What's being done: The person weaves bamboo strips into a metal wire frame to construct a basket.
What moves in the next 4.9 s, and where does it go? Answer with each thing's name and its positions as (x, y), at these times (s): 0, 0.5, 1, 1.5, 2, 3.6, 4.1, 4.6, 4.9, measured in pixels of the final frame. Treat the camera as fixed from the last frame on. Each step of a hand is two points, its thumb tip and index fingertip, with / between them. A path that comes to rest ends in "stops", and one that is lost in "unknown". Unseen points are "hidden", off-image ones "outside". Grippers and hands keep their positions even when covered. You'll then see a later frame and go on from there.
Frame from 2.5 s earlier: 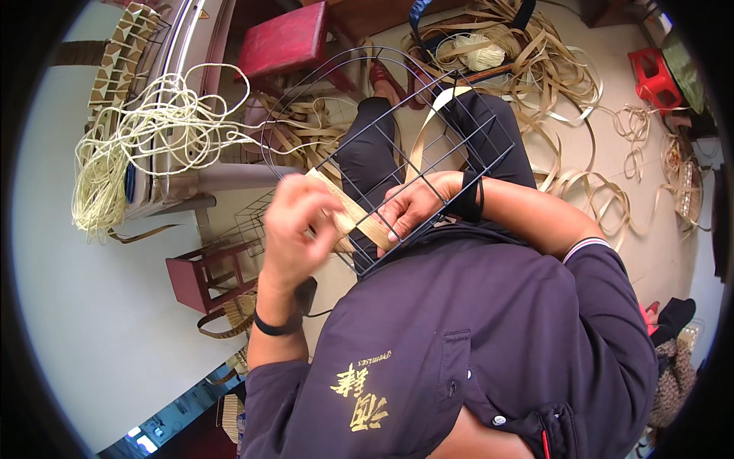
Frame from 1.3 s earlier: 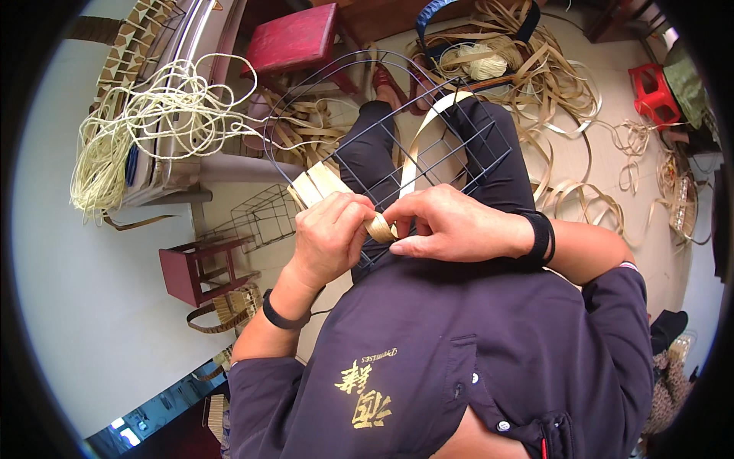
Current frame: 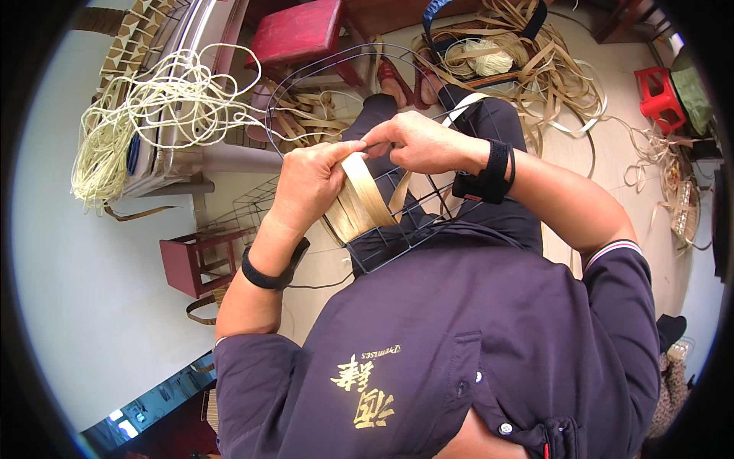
long flat bamboo strip: (365, 181) (363, 184) (420, 239) (388, 190) (362, 152) (542, 218) (426, 76) (467, 209) (509, 232)
left hand: (354, 157)/(363, 142) (361, 149)/(365, 141) (377, 179)/(363, 139) (343, 151)/(348, 127) (352, 171)/(355, 156) (351, 153)/(348, 149) (353, 144)/(346, 143) (347, 141)/(343, 137) (355, 144)/(351, 143)
right hand: (388, 153)/(366, 147) (376, 192)/(370, 182) (416, 229)/(408, 226) (379, 169)/(375, 172) (338, 126)/(344, 136) unknown

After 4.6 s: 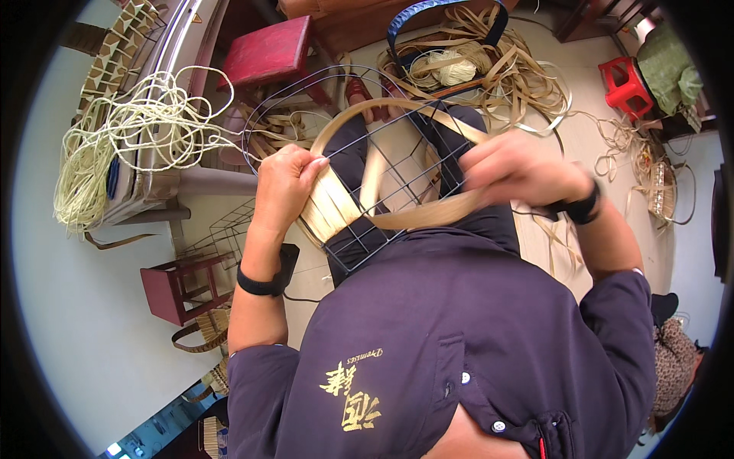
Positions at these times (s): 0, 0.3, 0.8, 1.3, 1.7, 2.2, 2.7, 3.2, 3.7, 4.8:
black wire basket frame: (358, 166) (371, 166) (372, 165) (376, 167) (371, 169) (372, 166) (369, 168) (366, 168) (371, 169) (372, 166)
long flat bamboo strip: (442, 211) (486, 231) (410, 263) (502, 245) (395, 229) (531, 225) (478, 219) (495, 227) (498, 245) (489, 236)
right hand: (490, 200)/(487, 188) (650, 118)/(653, 104) (446, 270)/(442, 259) unknown

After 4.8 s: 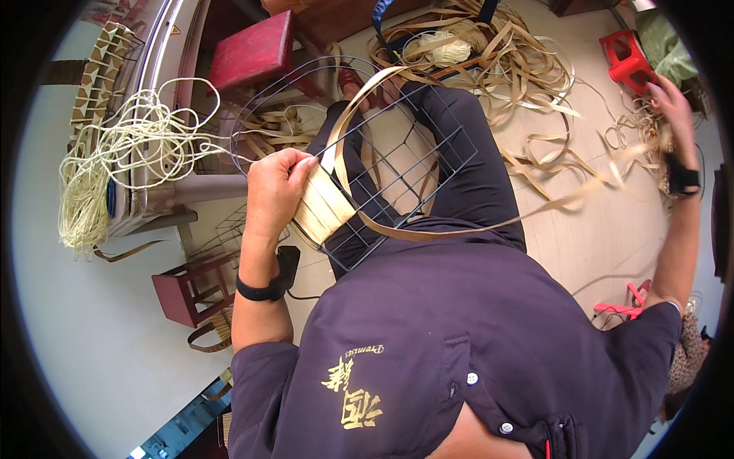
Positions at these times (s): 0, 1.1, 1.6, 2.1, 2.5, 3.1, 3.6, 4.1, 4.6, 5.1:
long flat bamboo strip: (482, 228) (471, 247) (483, 174) (491, 234) (441, 202) (369, 95) (360, 113) (356, 136) (377, 212) (391, 213)
left hand: (312, 159)/(309, 158) (310, 157)/(308, 156) (306, 165)/(306, 164) (308, 157)/(306, 156) (304, 165)/(302, 165) (305, 161)/(304, 160) (306, 152)/(305, 154) (308, 153)/(309, 157) (307, 149)/(306, 152) (371, 218)/(385, 188)
right hand: (655, 93)/(653, 85) (607, 101)/(597, 89) (616, 149)/(609, 140) (633, 102)/(626, 87) (506, 180)/(493, 176) (596, 159)/(582, 138) (378, 236)/(350, 184) (331, 208)/(316, 177) (390, 228)/(371, 236) (406, 227)/(378, 226)

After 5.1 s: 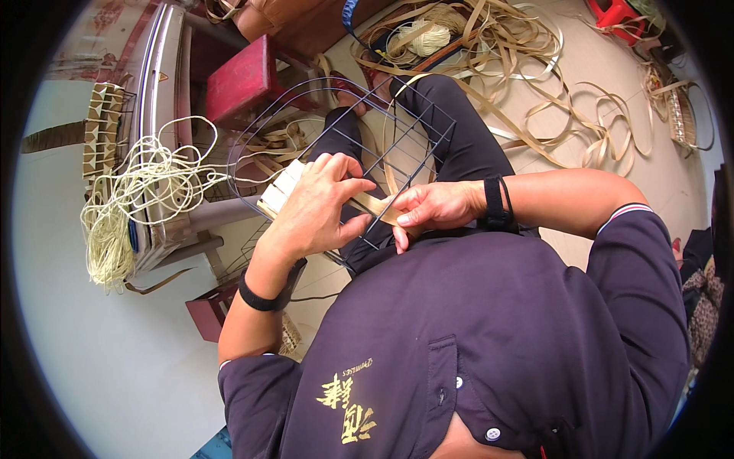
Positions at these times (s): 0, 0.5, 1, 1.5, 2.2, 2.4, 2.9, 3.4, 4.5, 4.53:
black wire basket frame: (344, 170) (340, 172) (331, 174) (346, 154) (336, 152) (340, 152) (340, 157) (341, 156) (329, 155) (331, 156)
long flat bamboo strip: (381, 210) (394, 213) (366, 209) (362, 228) (362, 218) (367, 204) (342, 88) (365, 88) (500, 198) (512, 160)
left hand: (361, 219)/(369, 188) (371, 205)/(362, 200) (341, 187)/(338, 175) (295, 170)/(285, 182) (323, 191)/(331, 184) (344, 215)/(342, 192) (325, 168)/(320, 149) (311, 152)/(306, 162) (297, 154)/(296, 159) (299, 151)/(297, 157)
right hand: (398, 222)/(374, 225) (411, 209)/(401, 214) (373, 221)/(385, 225) (367, 233)/(372, 245) (364, 225)/(370, 234) (355, 198)/(365, 214) (311, 45)/(276, 71) outside (617, 76)/(604, 65) (644, 27)/(630, 14)

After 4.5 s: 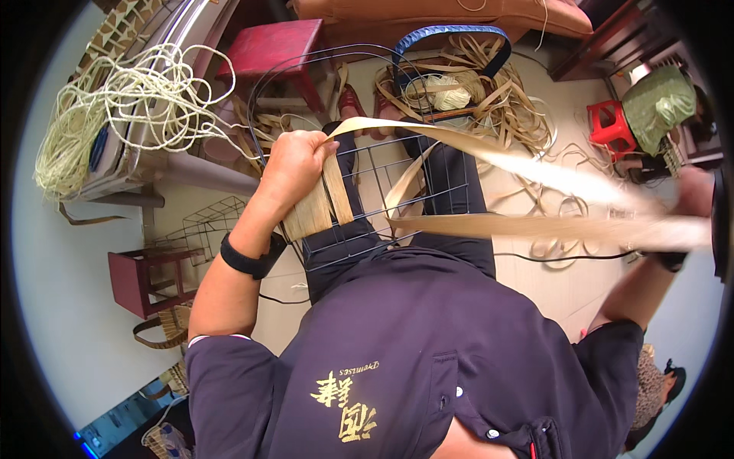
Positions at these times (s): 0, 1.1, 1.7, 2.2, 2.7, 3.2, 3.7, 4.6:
black wire basket frame: (361, 163) (375, 160) (376, 167) (368, 163) (370, 162) (363, 167) (367, 164) (371, 161)
long flat bamboo strip: (528, 227) (525, 208) (407, 236) (464, 231) (498, 268) (455, 234) (501, 257) (496, 281)
left hand: (335, 144)/(326, 148) (345, 139)/(331, 148) (339, 141)/(325, 148) (333, 141)/(318, 148) (328, 140)/(318, 146) (325, 142)/(311, 152) (326, 139)/(315, 148) (312, 141)/(305, 152)

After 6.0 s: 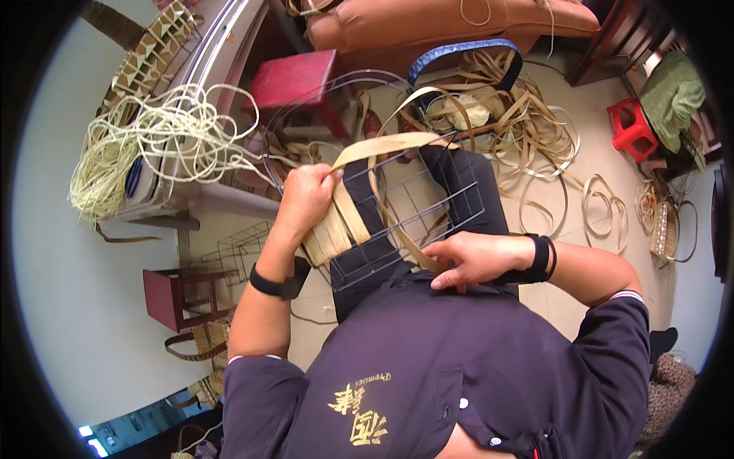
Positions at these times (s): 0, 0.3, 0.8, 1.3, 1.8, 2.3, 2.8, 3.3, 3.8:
black wire basket frame: (369, 184) (373, 185) (375, 185) (371, 188) (385, 182) (387, 181) (381, 185) (378, 184) (386, 190)
long flat bamboo strip: (422, 257) (504, 207) (436, 239) (372, 139) (378, 128) (352, 135) (350, 178) (373, 159) (379, 240)
left hand: (339, 174)/(332, 182) (333, 172)/(326, 183) (330, 172)/(324, 184) (327, 173)/(322, 187) (338, 169)/(339, 191) (341, 176)/(345, 196) (340, 172)/(336, 195) (346, 188)/(345, 186) (337, 192)/(340, 192)
right hand: (438, 282)/(439, 274) (667, 165)/(663, 157) (510, 239)/(494, 211) (583, 198)/(584, 181) (385, 202)/(370, 171) (346, 183)/(332, 164) (348, 179)/(339, 176) (347, 194)/(341, 189) (391, 251)/(385, 247)

